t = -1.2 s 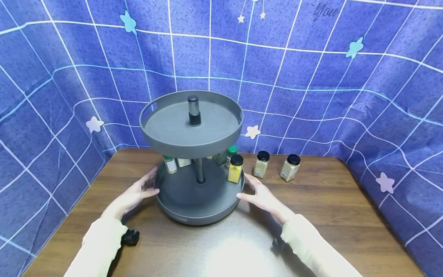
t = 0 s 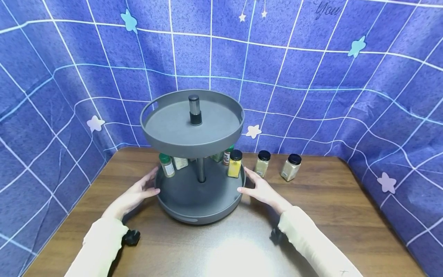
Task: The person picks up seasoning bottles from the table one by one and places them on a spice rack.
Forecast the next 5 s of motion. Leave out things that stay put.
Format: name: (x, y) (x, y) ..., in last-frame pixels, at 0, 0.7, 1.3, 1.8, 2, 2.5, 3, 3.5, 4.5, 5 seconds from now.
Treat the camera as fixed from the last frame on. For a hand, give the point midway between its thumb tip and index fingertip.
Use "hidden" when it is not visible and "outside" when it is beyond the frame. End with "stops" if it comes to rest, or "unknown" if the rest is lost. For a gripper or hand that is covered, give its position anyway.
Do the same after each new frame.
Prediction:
right hand: (237, 177) (237, 177) (238, 177) (245, 172) (250, 167) (257, 160) (262, 156) (261, 157) stops

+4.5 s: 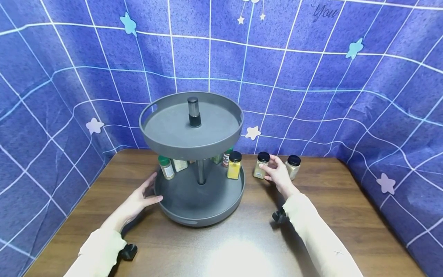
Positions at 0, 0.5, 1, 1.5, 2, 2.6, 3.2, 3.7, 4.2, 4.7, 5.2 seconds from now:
black-lidded jar of tan seasoning: (262, 165) (261, 165) (261, 166) (262, 164) (260, 162) (253, 162) (244, 165) (238, 170) (237, 174) stops
right hand: (259, 161) (259, 161) (259, 161) (259, 159) (258, 156) (251, 156) (241, 160) (235, 165) (234, 169) (234, 171) (234, 173)

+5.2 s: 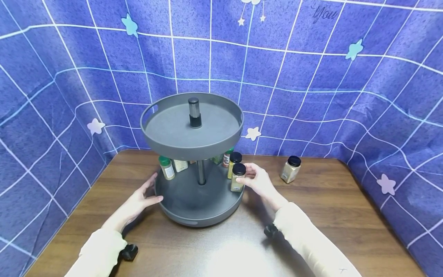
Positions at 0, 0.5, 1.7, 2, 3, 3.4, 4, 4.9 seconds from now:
right hand: (235, 173) (235, 171) (274, 143) (281, 144) (290, 154) (289, 158) (287, 160) (285, 161)

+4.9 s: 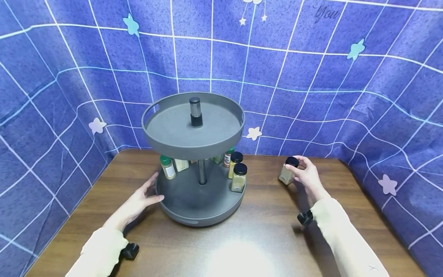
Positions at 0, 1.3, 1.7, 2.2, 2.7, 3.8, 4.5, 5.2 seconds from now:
black-lidded jar of pale beige seasoning: (289, 171) (275, 163) (269, 163) (260, 162) (245, 164) (232, 185) (232, 189) (233, 191)
right hand: (286, 161) (271, 152) (265, 152) (255, 150) (240, 153) (226, 177) (226, 183) (227, 184)

